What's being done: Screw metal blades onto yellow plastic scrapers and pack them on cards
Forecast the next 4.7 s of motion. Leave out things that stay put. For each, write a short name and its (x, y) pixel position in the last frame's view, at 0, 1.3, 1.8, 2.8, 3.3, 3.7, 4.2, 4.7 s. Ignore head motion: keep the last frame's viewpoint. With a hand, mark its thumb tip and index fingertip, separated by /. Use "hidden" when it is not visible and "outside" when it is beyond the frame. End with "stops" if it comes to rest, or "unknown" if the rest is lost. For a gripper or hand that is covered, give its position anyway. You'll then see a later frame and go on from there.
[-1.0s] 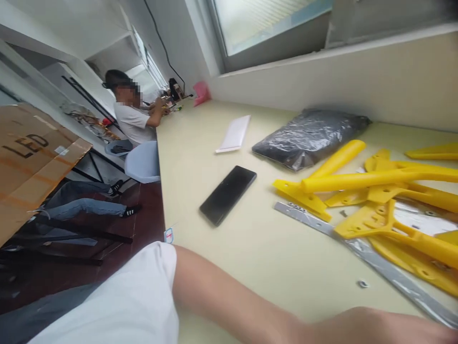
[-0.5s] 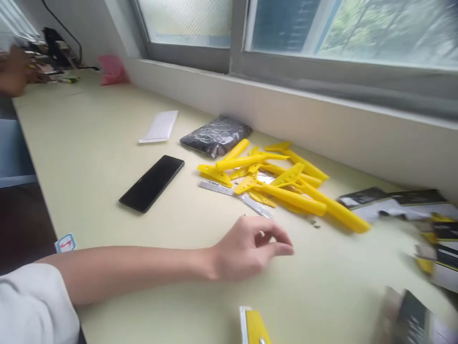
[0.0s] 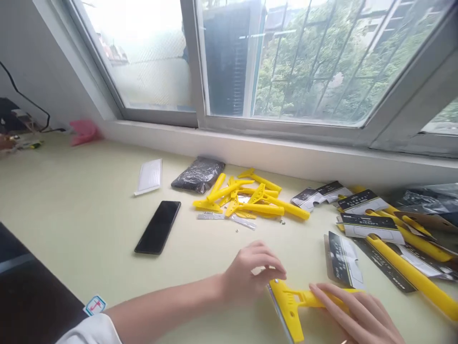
yellow plastic scraper with metal blade: (304, 299) (312, 295) (310, 300) (294, 277) (284, 262) (286, 262) (289, 266) (289, 267)
small metal screwdriver: hidden (357, 341) (327, 284) (295, 226) (309, 312) (312, 304) (310, 310) (301, 312)
left hand: (286, 277)/(285, 279) (300, 322)/(311, 321) (296, 321)/(299, 322) (287, 266)/(279, 262) (285, 269)/(283, 261) (282, 274)/(282, 264) (280, 276)/(286, 267) (282, 276)/(288, 269)

